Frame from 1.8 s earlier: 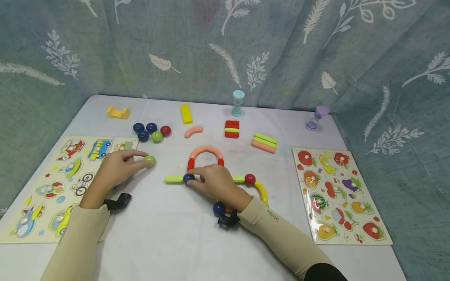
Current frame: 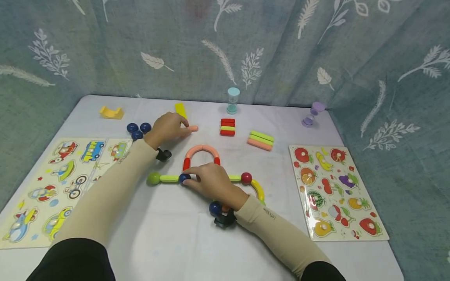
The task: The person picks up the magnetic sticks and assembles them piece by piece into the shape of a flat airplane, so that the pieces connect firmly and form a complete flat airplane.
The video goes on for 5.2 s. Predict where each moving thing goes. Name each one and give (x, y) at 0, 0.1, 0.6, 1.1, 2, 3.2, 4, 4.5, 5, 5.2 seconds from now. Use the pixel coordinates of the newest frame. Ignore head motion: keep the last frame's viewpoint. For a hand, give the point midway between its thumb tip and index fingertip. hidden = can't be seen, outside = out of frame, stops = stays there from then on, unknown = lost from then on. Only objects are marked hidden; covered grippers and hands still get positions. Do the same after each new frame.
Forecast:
curved pink magnetic stick: (190, 130) (190, 130) (155, 144) (138, 185) (143, 193) stops
red magnetic ball: (159, 130) (159, 130) (159, 130) (159, 130) (159, 130) (159, 130) (159, 130) (166, 137) (161, 178) (154, 210)
left hand: (182, 130) (181, 131) (148, 147) (129, 188) (138, 184) stops
right hand: (176, 179) (176, 179) (174, 179) (174, 179) (174, 178) (183, 169) (153, 131) (158, 139) (153, 180) (150, 208)

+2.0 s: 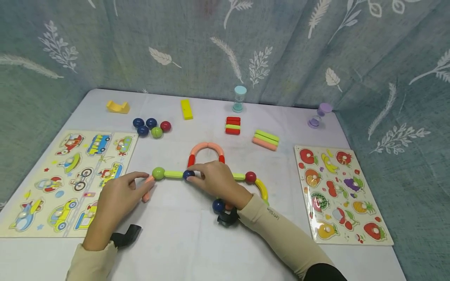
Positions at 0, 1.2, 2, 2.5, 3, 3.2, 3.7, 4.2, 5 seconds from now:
red magnetic ball: (165, 126) (165, 126) (165, 126) (172, 133) (167, 174) (160, 205) (148, 210) (147, 208) (147, 205)
right hand: (180, 175) (189, 166) (159, 127) (164, 135) (159, 176) (155, 203) (142, 212) (139, 209) (140, 206)

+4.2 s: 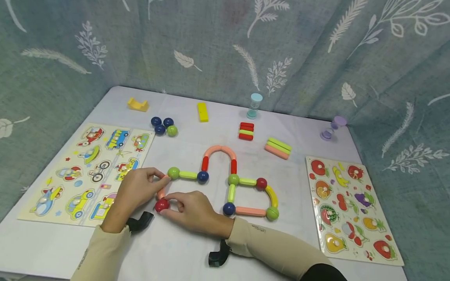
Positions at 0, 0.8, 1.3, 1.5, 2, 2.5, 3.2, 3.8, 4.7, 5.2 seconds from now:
long pink magnetic stick: (276, 152) (276, 152) (276, 152) (276, 152) (276, 152) (276, 152) (278, 157) (246, 159) (177, 205) (181, 207)
left hand: (160, 178) (159, 177) (153, 196) (152, 205) stops
right hand: (155, 205) (156, 202) (157, 205) (157, 205) (211, 171) (270, 155) (272, 161) (243, 164) (179, 207) (182, 207)

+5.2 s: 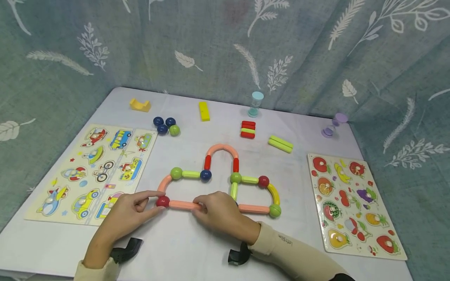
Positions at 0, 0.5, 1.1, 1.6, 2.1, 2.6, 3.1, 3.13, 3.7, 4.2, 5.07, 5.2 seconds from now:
green magnetic ball: (174, 130) (174, 130) (174, 130) (174, 130) (179, 131) (207, 171) (211, 206) (211, 207) (208, 206) (208, 206) (212, 203) (212, 203)
left hand: (156, 202) (155, 203) (153, 203) (154, 203) (153, 204) (154, 203) (154, 203) (154, 203) (154, 202) (155, 202) (202, 204) (210, 203)
right hand: (186, 206) (187, 205) (188, 142) (168, 129) (173, 133) (200, 172) (204, 207) (203, 207) (204, 198) (242, 139) (241, 140) (241, 143)

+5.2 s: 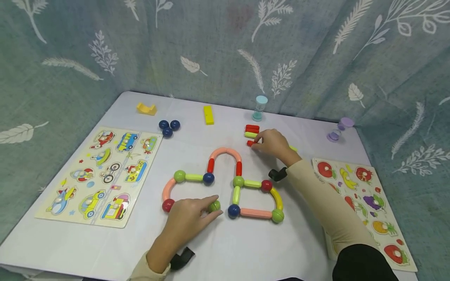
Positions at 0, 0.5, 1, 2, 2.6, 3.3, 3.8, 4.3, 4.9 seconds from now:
green magnetic ball: (214, 206) (211, 208) (208, 211) (205, 212) (203, 210) (198, 208) (202, 208) (204, 206) (213, 197)
short red magnetic stick: (252, 144) (245, 151) (216, 195) (214, 181) stops
magnetic stick and ball airplane assembly: (224, 182) (224, 182) (224, 182) (224, 182) (221, 182) (221, 182) (221, 182) (224, 181) (230, 173)
left hand: (211, 206) (208, 207) (205, 210) (200, 211) (199, 208) (195, 206) (197, 207) (199, 208) (208, 198)
right hand: (244, 146) (236, 155) (210, 194) (202, 180) (201, 180) (201, 180) (213, 194) (225, 211) (233, 201)

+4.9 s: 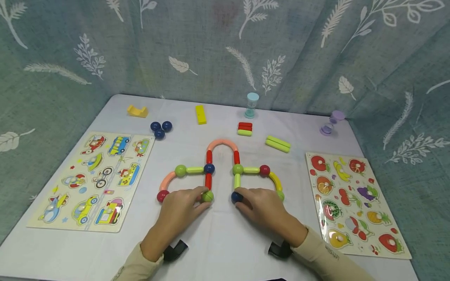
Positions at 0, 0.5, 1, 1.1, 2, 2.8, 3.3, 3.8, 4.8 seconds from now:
long lime green magnetic stick: (277, 146) (277, 146) (276, 146) (276, 146) (270, 147) (225, 199) (221, 210) (212, 217) (209, 219)
right hand: (227, 199) (249, 163) (274, 149) (276, 149) (267, 155) (225, 208) (220, 219) (209, 228) (207, 228)

